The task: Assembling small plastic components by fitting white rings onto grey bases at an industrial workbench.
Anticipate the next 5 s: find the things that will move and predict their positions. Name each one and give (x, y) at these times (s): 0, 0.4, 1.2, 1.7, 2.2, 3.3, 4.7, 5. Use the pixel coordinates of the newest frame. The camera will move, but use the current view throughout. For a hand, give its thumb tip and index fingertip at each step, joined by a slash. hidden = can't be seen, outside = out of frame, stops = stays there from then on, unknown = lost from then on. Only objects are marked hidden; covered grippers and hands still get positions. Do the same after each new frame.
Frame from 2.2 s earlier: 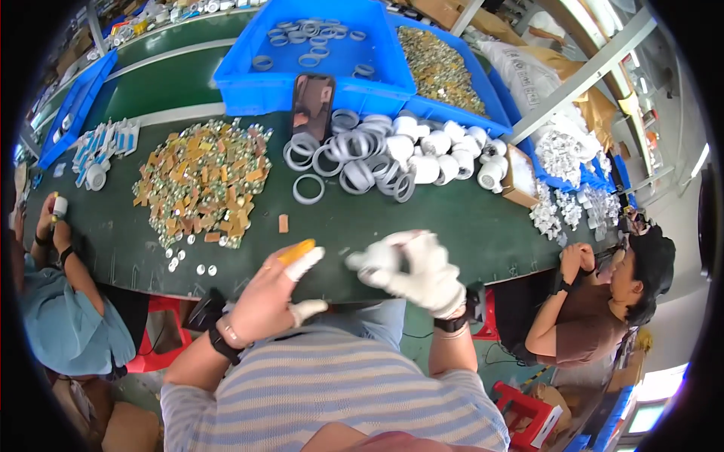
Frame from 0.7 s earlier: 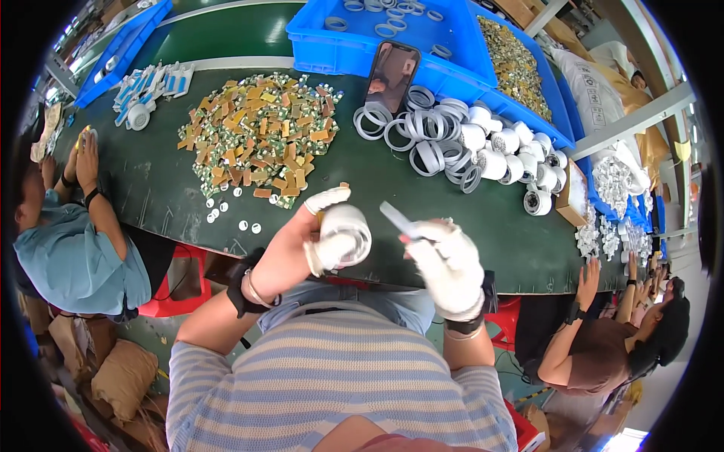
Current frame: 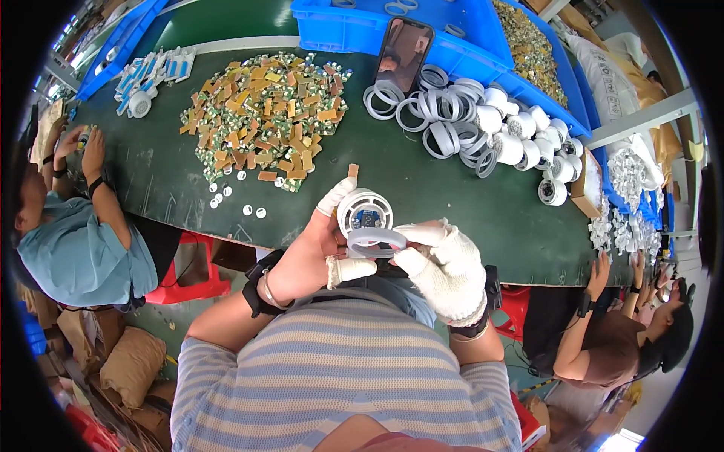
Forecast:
white cylindrical housing: (365, 215) (365, 220) (442, 216) (437, 214) (396, 267) (396, 271) (133, 129) (133, 129)
white cylindrical housing: (551, 192) (551, 192) (551, 192) (551, 192) (551, 192) (551, 192) (496, 218) (373, 250)
grey plastic ring: (377, 242) (372, 238) (448, 216) (453, 204) hidden hidden hidden hidden
small circuit board: (353, 171) (353, 171) (354, 177) (365, 203) (374, 243) (383, 250) hidden hidden
left hand: (368, 274)/(351, 179) (367, 272)/(358, 187) (339, 176)/(356, 168) (352, 213)/(364, 195) (369, 256)/(376, 235) (370, 257)/(374, 244) (359, 254)/(367, 200) (373, 282)/(380, 198)
right hand: (398, 256)/(400, 231) (395, 249)/(396, 223) (438, 189)/(445, 184) (419, 232)/(423, 226) (392, 254)/(396, 245) (390, 257)/(397, 250) (486, 223)/(514, 203) (389, 243)/(404, 191)

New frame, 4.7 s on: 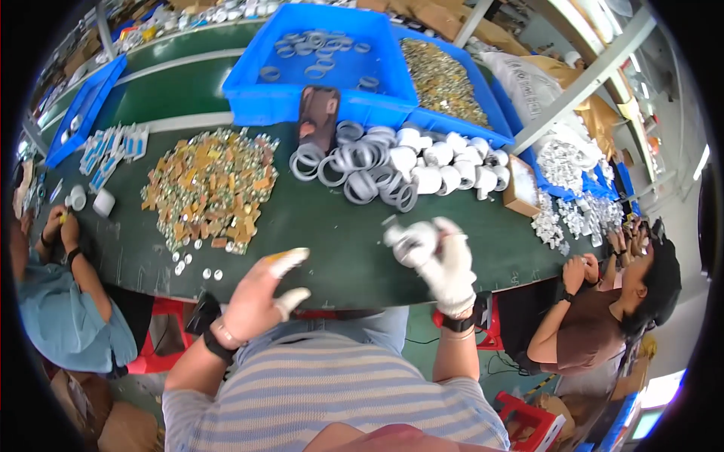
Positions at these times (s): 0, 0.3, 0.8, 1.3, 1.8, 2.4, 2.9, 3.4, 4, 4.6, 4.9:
white cylindrical housing: (414, 243) (310, 291) (268, 281) (264, 274) (293, 288) (300, 294) (292, 283) (292, 296) (282, 259) (294, 268) (300, 271)
grey plastic ring: hidden hidden (337, 215) (310, 239) (337, 258) (332, 290) (320, 268) (328, 293) (325, 272) (310, 285) (307, 282)
grey plastic ring: hidden hidden (350, 200) (326, 215) stops
grey plastic ring: hidden hidden (384, 209) (382, 227) stops
grey plastic ring: hidden hidden (365, 213) (353, 230) stops
left hand: (304, 299)/(300, 251) (320, 320)/(311, 248) (276, 299)/(268, 252) (269, 286)/(263, 246) (306, 313)/(303, 266) (298, 309)/(316, 276) (290, 308)/(309, 269) (307, 317)/(321, 278) (294, 281)/(285, 230) unknown
right hand: (410, 250)/(434, 226) (323, 283)/(327, 238) (359, 237)/(362, 220) (339, 260)/(338, 246) (369, 247)/(350, 251) (358, 261)/(340, 276) (325, 301)/(323, 283) (349, 303)/(347, 294) (343, 292)/(334, 279) (332, 292)/(326, 278) (331, 283)/(329, 262)

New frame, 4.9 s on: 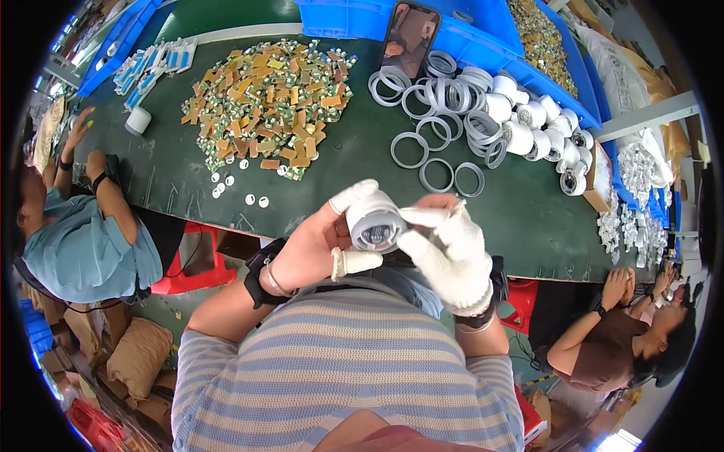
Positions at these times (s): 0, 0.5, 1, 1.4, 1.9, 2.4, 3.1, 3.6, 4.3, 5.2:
white cylindrical housing: (372, 217) (375, 260) (437, 224) (439, 217) (416, 263) (409, 259) (218, 168) (167, 141) (138, 106) (138, 106)
white cylindrical housing: (517, 138) (517, 138) (517, 138) (517, 138) (517, 138) (517, 138) (517, 138) (517, 138) (398, 229) (356, 226)
grey plastic ring: (378, 231) (384, 263) (417, 229) (441, 204) hidden hidden hidden hidden hidden hidden
grey plastic ring: (409, 149) (409, 149) (409, 149) (409, 149) (409, 149) (409, 149) (409, 149) (409, 149) (409, 149) (413, 211)
small circuit board: hidden hidden hidden (359, 211) (384, 241) (383, 247) (377, 246) hidden hidden hidden
left hand: (373, 265)/(369, 182) (392, 288)/(405, 230) (259, 170)/(260, 158) (352, 220)/(360, 203) (371, 254)/(378, 232) (377, 260)/(382, 242) (372, 255)/(377, 240) (156, 146)/(146, 131) (385, 258)/(389, 206) (361, 250)/(363, 179)
right hand: (405, 237)/(408, 211) (369, 245)/(387, 219) (431, 215)/(442, 207) (422, 238)/(429, 234) (404, 247)/(406, 241) (398, 253)/(403, 246) (391, 253)/(397, 242) (451, 197)/(452, 185) (399, 254)/(420, 194) (418, 248)/(423, 230)

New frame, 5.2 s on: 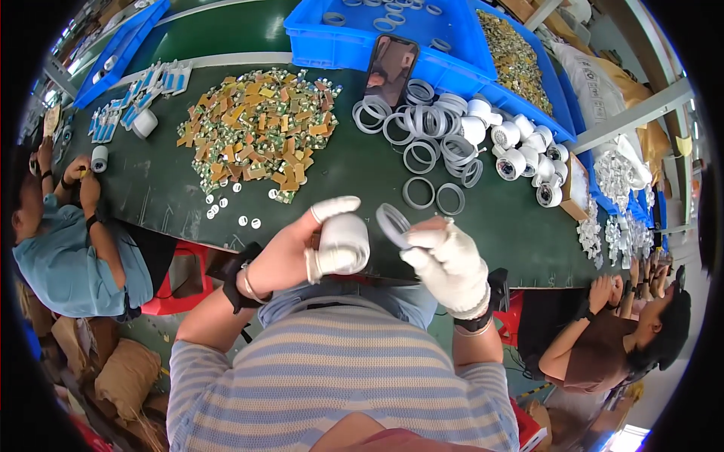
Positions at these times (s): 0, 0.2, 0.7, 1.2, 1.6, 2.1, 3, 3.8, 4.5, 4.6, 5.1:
white cylindrical housing: (344, 242) (361, 221) (364, 227) (358, 227) (357, 268) (416, 221) (414, 228) (389, 273) hidden hidden hidden
grey plastic ring: (395, 226) (373, 250) (369, 250) (364, 247) (393, 228) (421, 210) (419, 219) hidden hidden hidden hidden
small circuit board: hidden hidden hidden hidden hidden hidden (259, 182) (360, 244) (367, 252) stops
left hand: (349, 263)/(350, 200) (350, 262)/(354, 193) (365, 285)/(354, 198) (364, 280)/(352, 198) (369, 300)/(382, 249) (286, 192)/(272, 183) (272, 189)/(269, 173) (353, 247)/(350, 230) (357, 259)/(363, 244) (359, 261)/(365, 244) (359, 266)/(363, 251)
right hand: (401, 260)/(405, 244) (394, 267)/(389, 259) (390, 262)/(388, 242) (385, 264)/(388, 240) (351, 273)/(364, 238) (403, 212)/(423, 198) (418, 241)/(421, 244) (385, 257)/(387, 252) (383, 262)/(384, 255) stops

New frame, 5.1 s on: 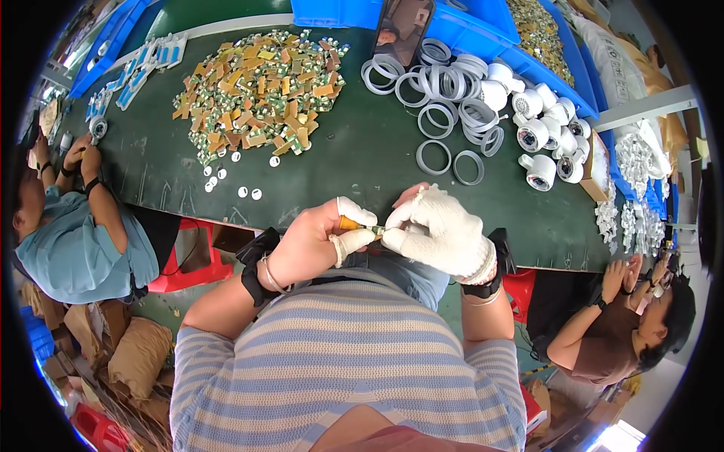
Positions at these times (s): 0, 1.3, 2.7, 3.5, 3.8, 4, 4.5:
white cylindrical housing: (540, 172) (546, 170) (356, 222) (366, 198) (364, 195) (361, 199) (361, 245)
grey plastic ring: (468, 167) (468, 167) (396, 199) (372, 222) (371, 219) (367, 212) hidden
left hand: (366, 240)/(371, 223) (223, 160)/(204, 120) (363, 242)/(369, 182) (376, 259)/(359, 163) (376, 254)/(355, 161) (370, 246)/(352, 162) (379, 277)/(390, 217)
right hand: (391, 240)/(394, 230) (538, 169)/(572, 153) (403, 240)/(400, 227) (400, 233)/(392, 217) (401, 230)/(394, 215) (399, 222)/(401, 203) (360, 239)/(370, 203)

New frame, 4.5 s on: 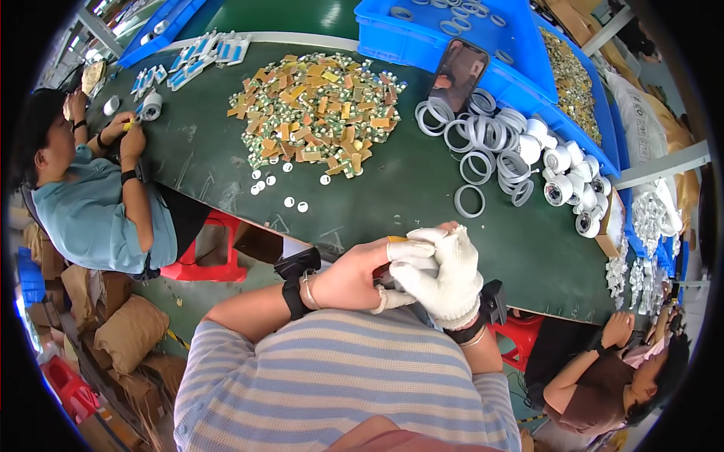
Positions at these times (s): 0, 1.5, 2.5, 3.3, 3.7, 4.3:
white cylindrical housing: (407, 269) (452, 266) hidden (386, 263) (204, 115) (186, 81)
white cylindrical housing: hidden hidden hidden (563, 232) (574, 224) (430, 261)
small circuit board: hidden (409, 244) (412, 263) (356, 232) hidden hidden
left hand: (406, 303)/(427, 250) (397, 252)/(404, 232) (402, 273)/(407, 257) (355, 250)/(359, 226) (215, 138)/(203, 112) (410, 284)/(425, 219)
right hand: (397, 266)/(413, 235) (440, 262)/(443, 254) (428, 268)/(433, 260) (419, 273)/(435, 243) (534, 210)/(552, 203) (445, 237)/(464, 208)

